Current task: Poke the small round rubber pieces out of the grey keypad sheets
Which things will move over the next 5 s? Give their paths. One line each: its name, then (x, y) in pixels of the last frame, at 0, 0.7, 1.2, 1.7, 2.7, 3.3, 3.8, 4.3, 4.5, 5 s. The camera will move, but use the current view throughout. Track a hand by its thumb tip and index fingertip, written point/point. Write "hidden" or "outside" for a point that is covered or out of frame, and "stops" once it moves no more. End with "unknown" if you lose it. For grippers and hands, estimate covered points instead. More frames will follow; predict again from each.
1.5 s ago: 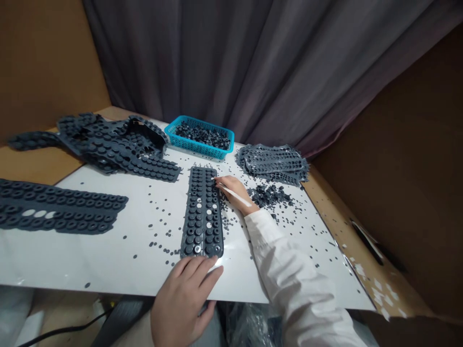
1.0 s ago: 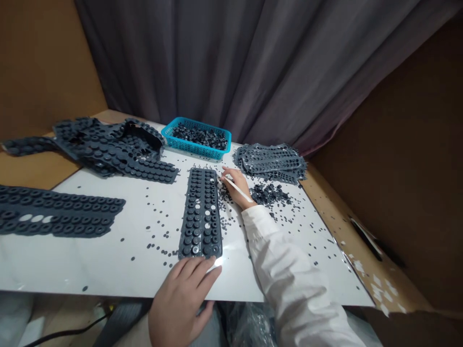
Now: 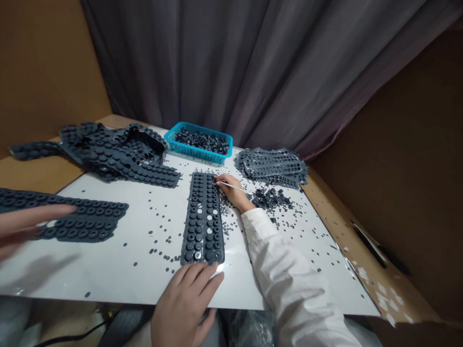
thin white poking stick: (235, 188) (233, 184) (236, 187) (242, 189) (254, 185) (261, 185) (264, 185) (240, 183) (238, 186) (234, 185)
left hand: (207, 294)/(224, 275) (178, 238)/(185, 240) (178, 253)/(192, 266) (210, 294)/(224, 274) unknown
right hand: (217, 183)/(215, 182) (218, 181)/(217, 181) (221, 181)/(220, 181) (224, 179)/(223, 181) (235, 173)/(235, 174) (242, 172)/(241, 174) (244, 174)/(244, 176) (224, 182)/(225, 182) (221, 185)/(221, 186) (218, 182)/(219, 182)

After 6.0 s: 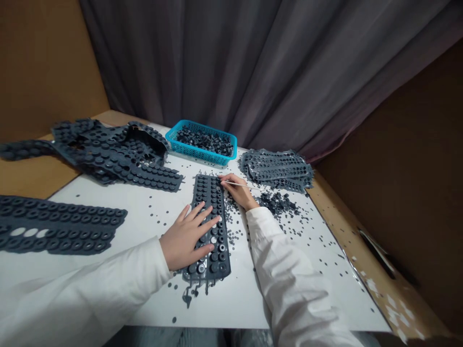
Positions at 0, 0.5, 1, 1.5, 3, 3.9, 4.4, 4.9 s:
thin white poking stick: (239, 185) (239, 185) (242, 184) (272, 205) (272, 261) (274, 260) (273, 265) (272, 276)
right hand: (222, 182)/(222, 183) (222, 182)/(223, 183) (229, 175)/(226, 174) (242, 197)/(242, 199) (234, 255)/(231, 253) (236, 253)/(233, 252) (234, 257)/(230, 254) (234, 260)/(228, 257)

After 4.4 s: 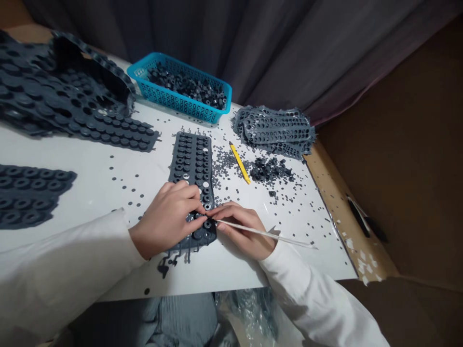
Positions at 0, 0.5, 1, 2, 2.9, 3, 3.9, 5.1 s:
thin white poking stick: (263, 233) (262, 245) (259, 252) (264, 221) (263, 230) (262, 233) (261, 221) (275, 207)
left hand: (204, 214)/(202, 215) (204, 213)/(202, 215) (204, 213)/(202, 218) (202, 208)/(203, 207) (203, 205)/(203, 210) (203, 205)/(203, 211) (204, 204)/(203, 209) (201, 207)/(204, 205)
right hand: (218, 226)/(214, 223) (218, 229)/(211, 226) (216, 226)/(208, 225) (222, 212)/(217, 210) (217, 217)/(213, 216) (218, 218)/(212, 217) (218, 214)/(213, 212) (240, 192)/(236, 191)

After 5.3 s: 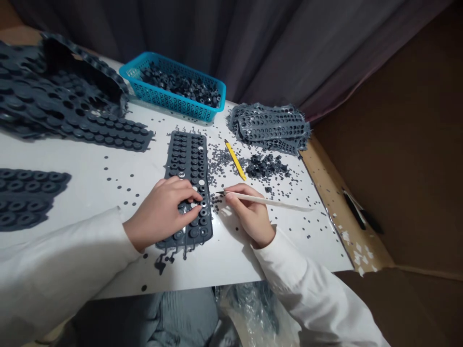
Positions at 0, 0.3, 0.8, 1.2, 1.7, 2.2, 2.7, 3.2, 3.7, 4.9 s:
thin white poking stick: (265, 200) (260, 206) (260, 209) (255, 190) (252, 194) (253, 204) (251, 203) (253, 208) (251, 211) (259, 263)
left hand: (198, 204)/(200, 202) (199, 203)/(201, 202) (199, 204)/(201, 205) (198, 196)/(198, 195) (200, 195)/(199, 197) (200, 196)/(200, 198) (200, 195)/(199, 198) (199, 195)/(199, 199) (198, 196)/(199, 200) (181, 254)/(190, 249)
right hand: (226, 194)/(225, 193) (218, 202)/(217, 201) (217, 204)/(215, 204) (215, 194)/(213, 193) (213, 199)/(211, 198) (212, 202)/(209, 201) (212, 202)/(209, 201) (213, 203)/(208, 203) (213, 200)/(209, 203) (207, 250)/(200, 246)

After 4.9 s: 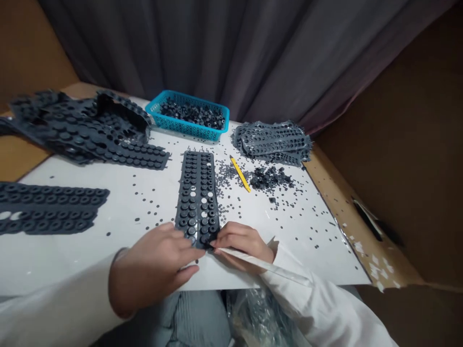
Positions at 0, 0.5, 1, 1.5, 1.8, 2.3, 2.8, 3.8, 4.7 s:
thin white poking stick: (263, 264) (258, 269) (259, 260) (256, 288) (254, 295) (260, 259) (255, 271) (251, 267) (252, 246)
right hand: (217, 253)/(210, 248) (213, 257)/(210, 250) (214, 256)/(211, 251) (209, 250)/(209, 249) (208, 246)/(210, 247) (214, 254)/(210, 251) (212, 258)/(210, 253) (210, 241)/(208, 239) (211, 233)/(209, 232)

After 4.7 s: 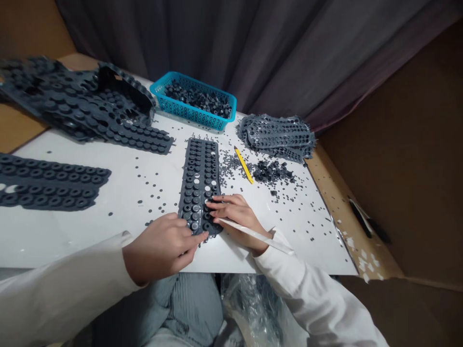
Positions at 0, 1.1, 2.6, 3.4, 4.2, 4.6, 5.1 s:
thin white poking stick: (255, 234) (249, 217) (244, 187) (244, 183) (241, 184) (242, 172) (237, 176)
right hand: (214, 220)/(212, 218) (215, 203)/(212, 202) (215, 179)/(212, 177) (216, 173)/(213, 172) (213, 173)/(209, 170) (216, 165)/(213, 164) (215, 160)/(212, 157)

